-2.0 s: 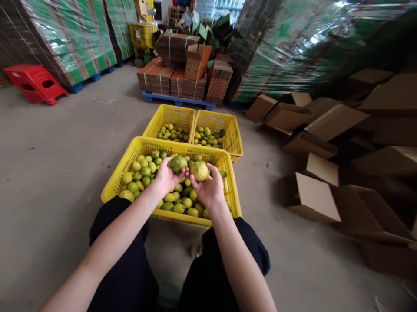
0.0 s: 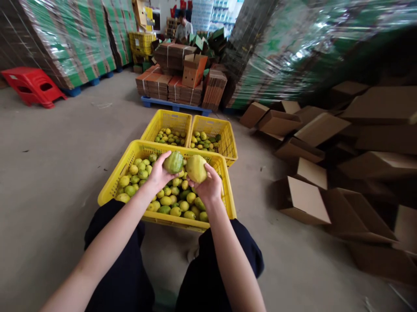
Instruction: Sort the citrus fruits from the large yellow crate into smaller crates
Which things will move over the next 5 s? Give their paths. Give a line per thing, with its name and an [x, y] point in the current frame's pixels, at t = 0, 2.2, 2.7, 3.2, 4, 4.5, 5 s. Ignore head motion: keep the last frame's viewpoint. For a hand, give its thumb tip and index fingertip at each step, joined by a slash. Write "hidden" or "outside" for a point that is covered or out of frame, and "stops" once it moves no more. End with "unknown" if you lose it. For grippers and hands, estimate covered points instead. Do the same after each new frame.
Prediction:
round pale yellow lemon: [197, 168] [219, 176] hidden hidden hidden hidden hidden
left hand: [171, 151]/[178, 154] [170, 160]/[174, 165] [174, 206]/[166, 205] [172, 205]/[165, 207] [167, 200]/[170, 201] [169, 199]/[172, 200] [179, 224]/[179, 208]
right hand: [204, 163]/[196, 161] [228, 171]/[224, 166] unknown

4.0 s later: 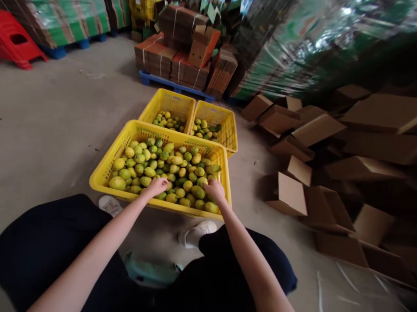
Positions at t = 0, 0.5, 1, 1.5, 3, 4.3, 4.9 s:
large green lemon with a pale side: hidden hidden [173, 199] [155, 177] [186, 160] [196, 152] [187, 153]
small blemished yellow-green lemon: hidden hidden hidden hidden [213, 163] [218, 160] [202, 163]
left hand: [164, 186]/[167, 187] [166, 185]/[169, 186] [179, 211]/[179, 196] [168, 180]/[161, 173] [195, 169]/[187, 148] [199, 160]/[195, 144] [183, 138]/[188, 153]
right hand: [202, 184]/[203, 182] [197, 179]/[204, 178] [178, 193]/[173, 206] [173, 179]/[177, 177] [206, 172]/[219, 161] [212, 165]/[222, 157] [206, 160]/[204, 156]

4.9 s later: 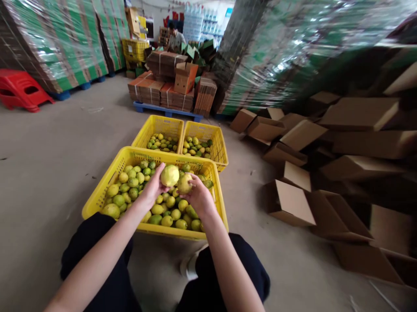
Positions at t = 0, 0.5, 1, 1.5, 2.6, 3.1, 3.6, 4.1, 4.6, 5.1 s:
large green lemon with a pale side: [170, 175] [178, 178] [187, 177] [191, 174] [200, 175] [193, 169] [185, 167] [173, 171] [180, 170] [179, 173]
small blemished yellow-green lemon: [185, 183] [180, 177] [174, 170] [168, 163] [185, 175] [169, 168] [165, 163] [158, 165] [164, 166] [161, 169]
left hand: [164, 162]/[171, 174] [170, 167]/[181, 169] [176, 171]/[181, 172] [172, 164]/[166, 152] [180, 169]/[187, 162] [163, 162]/[169, 164] [166, 167]/[161, 155] [164, 159]/[162, 158] [159, 157]/[161, 160] [159, 153]/[166, 165]
right hand: [188, 179]/[187, 175] [173, 176]/[168, 171] [188, 173]/[176, 169] [183, 170]/[187, 173] [200, 172]/[198, 172] [193, 168]/[195, 166] [177, 174]/[188, 158] [172, 162]/[172, 163] [188, 158]/[183, 161] [183, 158]/[177, 164]

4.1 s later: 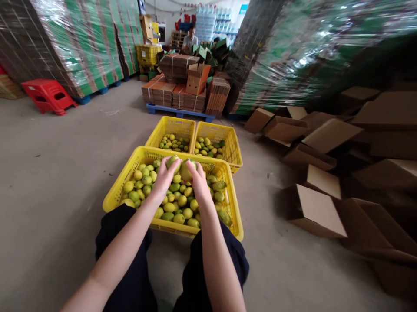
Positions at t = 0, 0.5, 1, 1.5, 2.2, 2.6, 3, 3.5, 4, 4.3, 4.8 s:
large green lemon with a pale side: [188, 170] [195, 169] [194, 172] [202, 171] [198, 169] [203, 165] [194, 163] [196, 161] [197, 167] [193, 173] [198, 171]
small blemished yellow-green lemon: [173, 164] [179, 165] [176, 167] [176, 166] [175, 165] [175, 162] [177, 161] [179, 161] [178, 166] [179, 173] [179, 169]
left hand: [179, 158]/[177, 158] [175, 156]/[176, 159] [175, 152]/[181, 163] [172, 153]/[181, 157] [170, 159]/[177, 155] [168, 157]/[182, 157] [176, 155]/[178, 155] [185, 167]/[178, 151] [185, 162]/[179, 160] [174, 161]/[179, 163] [175, 161]/[185, 163]
right hand: [187, 161]/[186, 162] [203, 157]/[197, 161] [198, 158]/[192, 163] [209, 157]/[199, 162] [204, 159]/[199, 161] [207, 162]/[200, 162] [194, 161]/[194, 159] [192, 169]/[203, 155] [187, 168]/[199, 162] [198, 161]/[197, 165] [204, 161]/[195, 163]

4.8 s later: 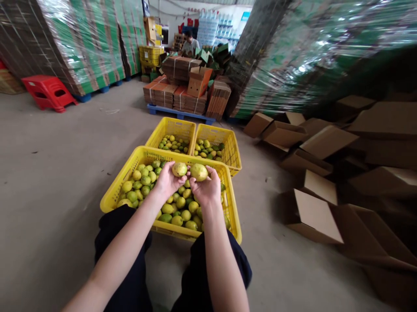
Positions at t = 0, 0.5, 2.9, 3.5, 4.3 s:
large green lemon with a pale side: [199, 172] [203, 167] [210, 183] hidden hidden
left hand: [175, 161]/[185, 164] [189, 165]/[185, 152] [154, 207]/[153, 212] stops
right hand: [204, 162]/[196, 164] [193, 169]/[202, 156] [207, 170]/[204, 172] [193, 247]/[191, 232] outside/[141, 310]

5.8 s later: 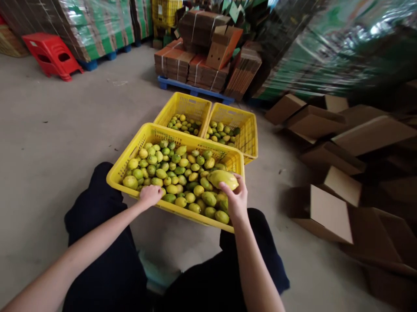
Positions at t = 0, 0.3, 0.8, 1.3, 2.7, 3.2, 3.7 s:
elongated yellow lemon: [223, 180] [249, 179] [255, 172] [201, 167] [208, 170] [204, 169] [197, 179]
plump yellow-green lemon: hidden hidden hidden [181, 160] [184, 166] [184, 163] [171, 172]
left hand: [160, 188]/[159, 193] [164, 189]/[166, 187] [165, 177]/[165, 170] [184, 168]/[181, 152] [186, 168]/[186, 159] [180, 162]/[186, 154] [174, 158]/[177, 164]
right hand: [220, 179]/[226, 175] [260, 178]/[246, 174] [257, 171]/[253, 170] [193, 176]/[201, 162] [200, 171]/[207, 163] [208, 170]/[210, 166] [199, 170]/[195, 171]

